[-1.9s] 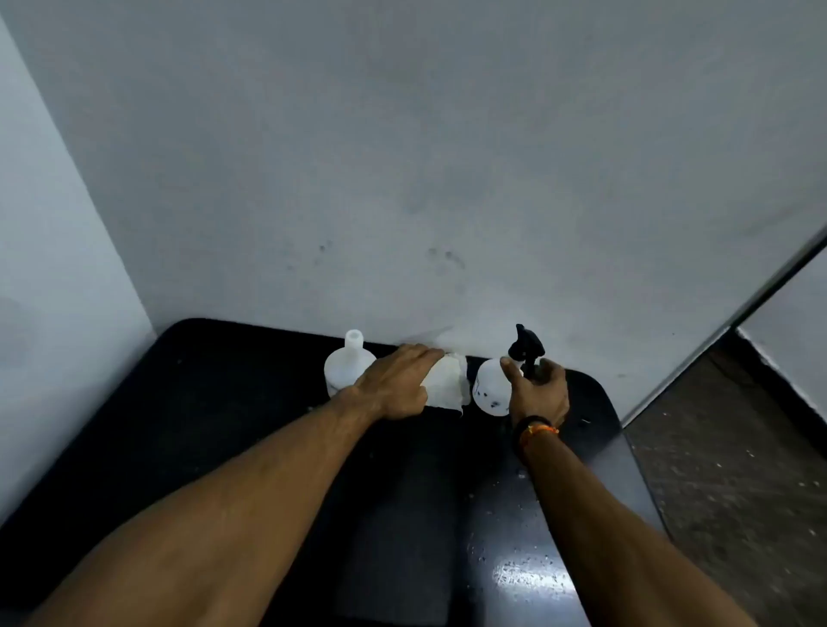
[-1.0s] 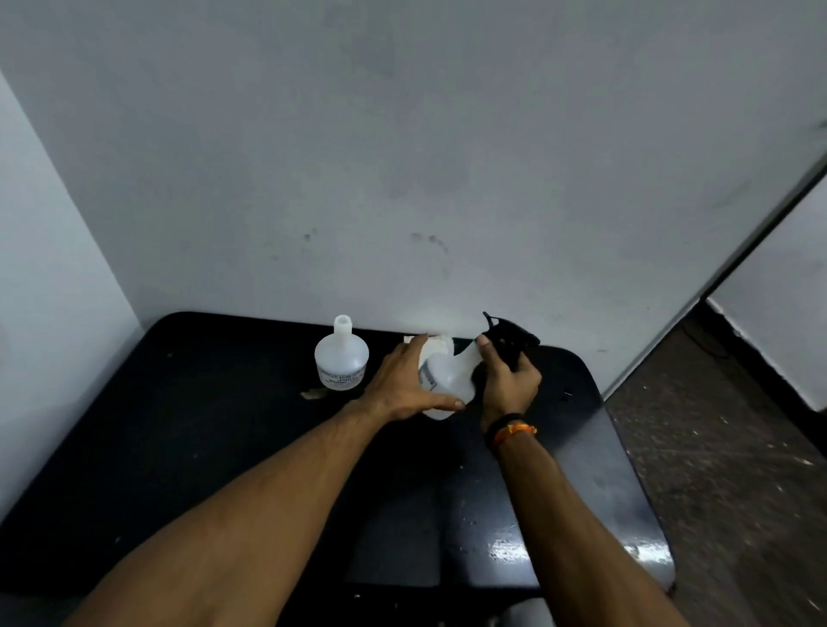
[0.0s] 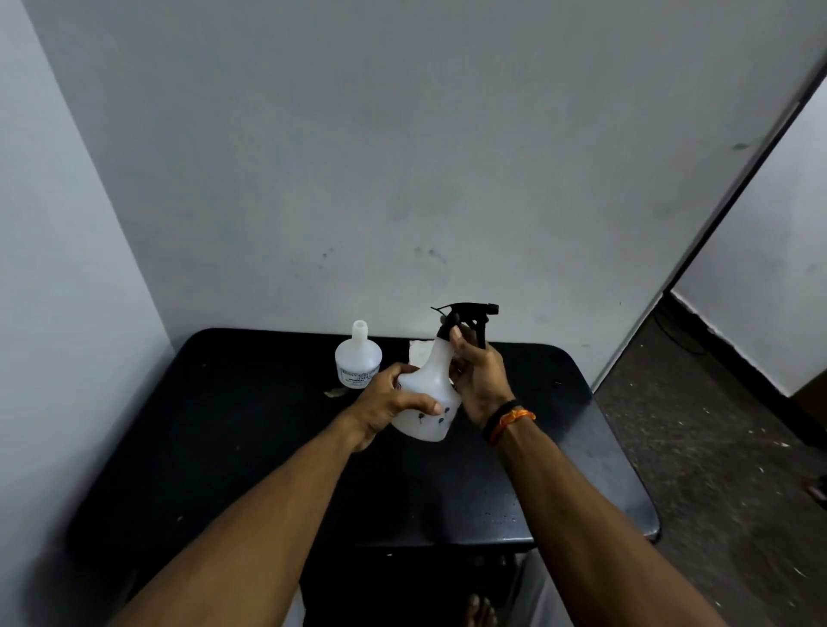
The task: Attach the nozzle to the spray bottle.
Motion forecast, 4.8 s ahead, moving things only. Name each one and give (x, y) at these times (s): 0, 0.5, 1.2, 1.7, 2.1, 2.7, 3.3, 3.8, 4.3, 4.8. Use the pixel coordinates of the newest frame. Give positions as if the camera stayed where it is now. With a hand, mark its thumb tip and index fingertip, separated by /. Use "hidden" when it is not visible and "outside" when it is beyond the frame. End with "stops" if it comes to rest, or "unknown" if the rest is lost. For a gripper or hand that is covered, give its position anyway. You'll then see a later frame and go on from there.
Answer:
white plastic bottle with dark spots: (428, 398) (421, 398) (442, 396) (410, 400) (432, 379) (489, 350) (489, 342) stops
black trigger spray nozzle with tube: (467, 318) (456, 313) (488, 306) (540, 289) (546, 345) (547, 351) (532, 348) (470, 341) (461, 333) (497, 319)
white plastic bottle with label: (358, 358) (358, 358) (358, 358) (358, 358) (358, 358) (358, 358) (358, 358) (358, 358) (359, 354) (372, 369)
left hand: (441, 409)/(429, 378) (438, 410)/(422, 374) (450, 423)/(428, 372) (414, 434)/(397, 378) (434, 411)/(417, 368) (494, 375)/(466, 339) (491, 370)/(454, 331) (391, 370)/(378, 384) (392, 371)/(338, 341) (389, 390)/(368, 364)
right hand: (447, 334)/(438, 329) (429, 337)/(447, 326) (468, 318)/(477, 306) (524, 290)/(520, 291) (538, 344)/(532, 347) (532, 352)/(528, 361) (521, 351)/(518, 357) (464, 358)/(464, 350) (450, 357)/(451, 345) (479, 330)/(478, 320)

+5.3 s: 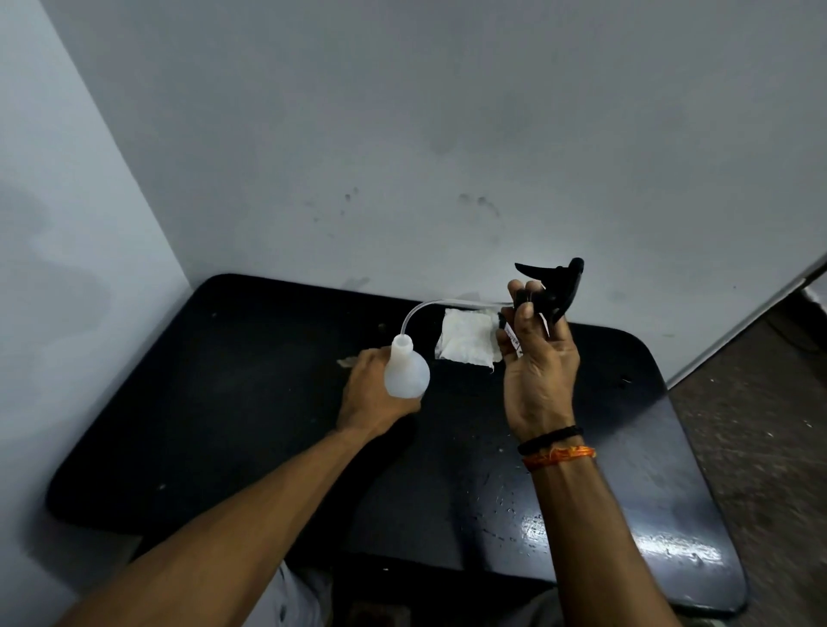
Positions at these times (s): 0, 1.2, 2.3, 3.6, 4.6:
black trigger spray nozzle with tube: (553, 288) (487, 275) (509, 283) (511, 277) (526, 292)
white plastic bottle with label: (406, 371) (453, 382) (469, 386) (467, 372) (467, 372)
left hand: (422, 402)/(398, 356) (471, 419)/(450, 354) (478, 420)/(470, 357) (488, 409)/(460, 342) (485, 416)/(456, 340)
right hand: (520, 307)/(524, 287) (485, 314)/(473, 297) (499, 305)/(484, 298) (498, 310)/(504, 288) (489, 313)/(485, 307)

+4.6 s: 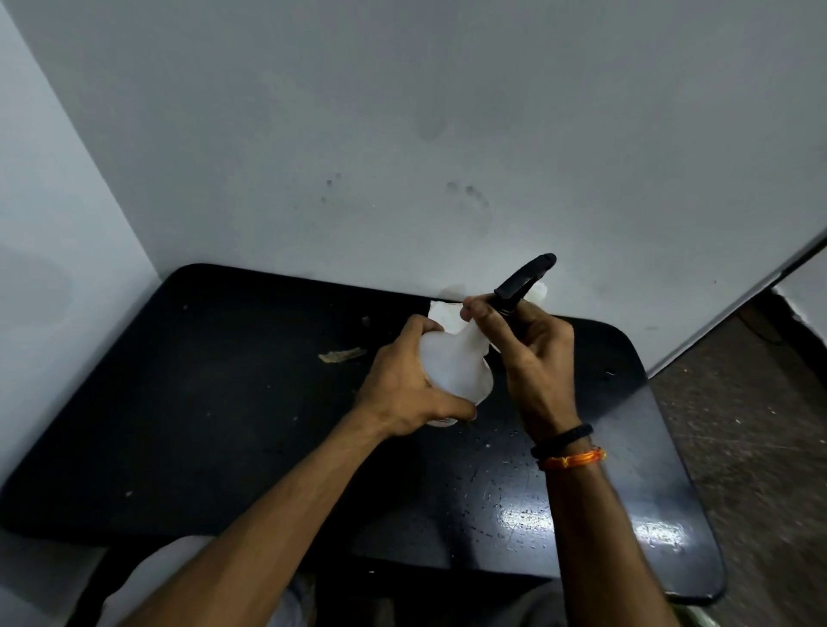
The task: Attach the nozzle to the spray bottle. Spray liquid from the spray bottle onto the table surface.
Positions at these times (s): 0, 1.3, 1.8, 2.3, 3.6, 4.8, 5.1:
black trigger spray nozzle with tube: (519, 284) (552, 310) (522, 336) (499, 416) (513, 397) (532, 403) (491, 397)
white plastic bottle with label: (456, 367) (473, 389) (498, 446) (557, 519) (555, 509) (573, 517) (558, 497)
left hand: (476, 414)/(445, 335) (475, 432)/(451, 361) (386, 404)/(384, 371) (349, 420)/(349, 381) stops
right hand: (481, 306)/(476, 300) (502, 305)/(516, 292) (489, 339)/(483, 330) (477, 428)/(488, 444) (489, 408)/(506, 406) (518, 414)/(535, 415) (477, 408)/(490, 407)

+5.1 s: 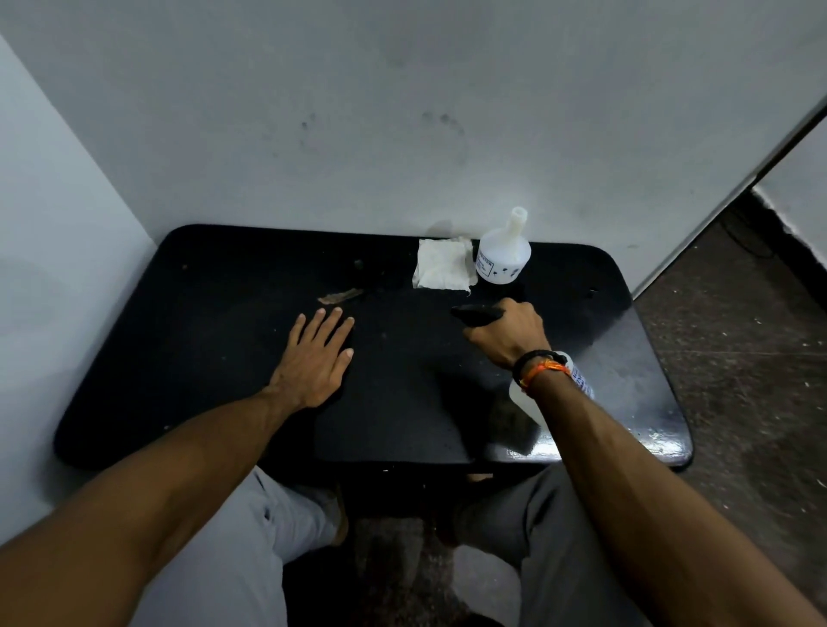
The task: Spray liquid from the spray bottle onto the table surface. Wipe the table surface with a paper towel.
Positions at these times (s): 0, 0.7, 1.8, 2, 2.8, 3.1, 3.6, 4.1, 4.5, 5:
black trigger spray nozzle with tube: (478, 314) (501, 283) (360, 197) (344, 188) (334, 178) stops
white plastic bottle with label: (543, 394) (494, 379) (361, 261) (353, 249) (346, 242) stops
white paper towel sheet: (443, 264) (443, 264) (443, 264) (443, 264) (443, 264) (442, 258) (476, 247) (454, 328) (451, 334) (425, 309)
left hand: (348, 350)/(346, 320) (448, 365)/(434, 324) (381, 287)/(343, 252) (375, 272)/(336, 241) (407, 301)/(410, 280) (407, 301)/(410, 281) (408, 298)/(413, 277) (370, 308)/(371, 282) (337, 327)/(336, 300) (326, 329)/(327, 305)
right hand: (466, 326)/(478, 325) (469, 289)/(475, 297) (452, 315)/(455, 312) (448, 315)/(449, 314) (432, 305)/(419, 284) (439, 293)/(427, 275) (492, 235)/(503, 217) (459, 370)/(443, 364) (462, 344)/(454, 323) (413, 333)/(426, 296)

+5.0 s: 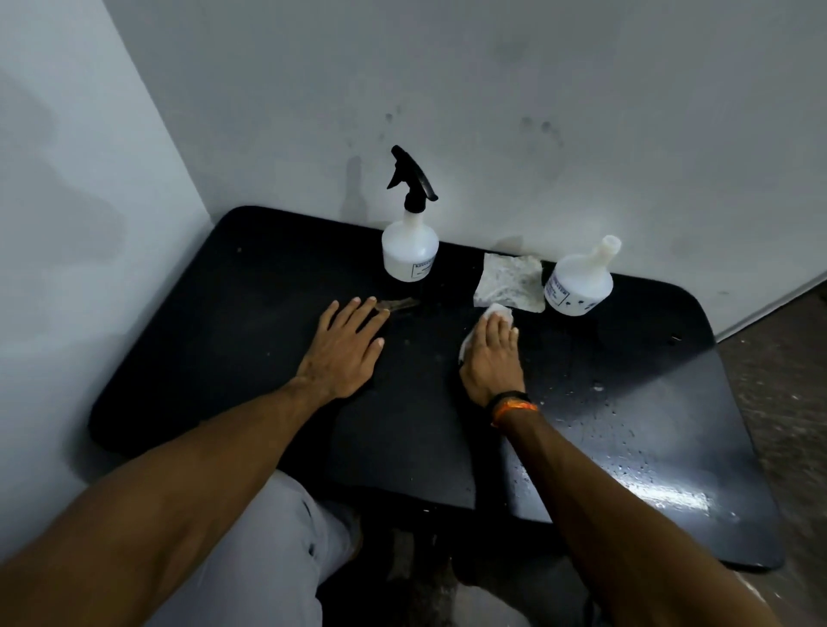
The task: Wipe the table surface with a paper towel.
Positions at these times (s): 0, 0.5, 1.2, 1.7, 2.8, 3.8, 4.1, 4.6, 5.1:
white paper towel sheet: (485, 331) (444, 384) (443, 427) (455, 372) (441, 448) (625, 458) (554, 368) (583, 367) (464, 436)
left hand: (378, 339)/(381, 312) (373, 337)/(381, 311) (371, 337)/(381, 311) (371, 337)/(381, 310) (377, 345)/(384, 312) (461, 384)/(465, 353) (458, 382)/(463, 352) (453, 378)/(457, 352) (391, 348)/(394, 317)
right hand: (469, 357)/(489, 318) (445, 415)/(455, 363) (435, 454)/(454, 415) (437, 394)/(463, 360) (427, 477)/(446, 435) (592, 457)/(625, 455) (529, 378)/(558, 359) (555, 369)/(590, 360) (444, 465)/(474, 431)

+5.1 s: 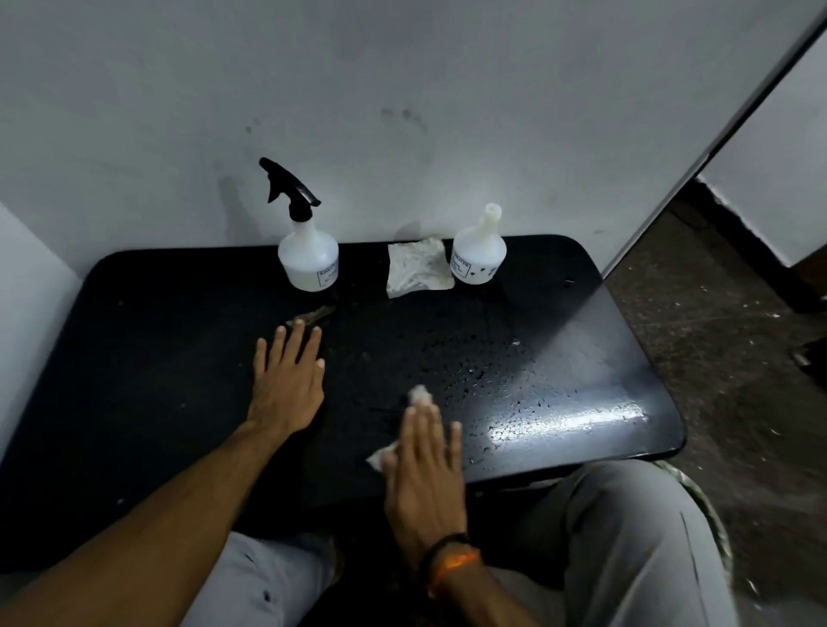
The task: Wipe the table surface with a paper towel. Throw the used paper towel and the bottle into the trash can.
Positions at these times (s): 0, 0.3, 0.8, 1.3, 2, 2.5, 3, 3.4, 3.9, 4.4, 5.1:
white paper towel sheet: (404, 424) (471, 392) (494, 395) (325, 427) (304, 418) (517, 409) (426, 347) (447, 407) (423, 435) (457, 401) (702, 472)
left hand: (316, 361)/(311, 330) (318, 357)/(312, 325) (314, 356)/(309, 324) (300, 356)/(309, 322) (302, 347)/(310, 325) (321, 348)/(316, 329) (333, 351)/(323, 333) (337, 352)/(325, 335) (342, 368)/(335, 342) (407, 372)/(405, 340) (651, 419)/(656, 392)
right hand: (394, 457)/(415, 416) (438, 407)/(474, 387) (471, 409)/(503, 389) (317, 466)/(329, 417) (285, 466)/(301, 411) (491, 425)/(525, 407) (415, 371)/(430, 337) (424, 441)/(451, 412) (436, 456)/(427, 447) (458, 379)/(456, 375) (701, 466)/(707, 482)

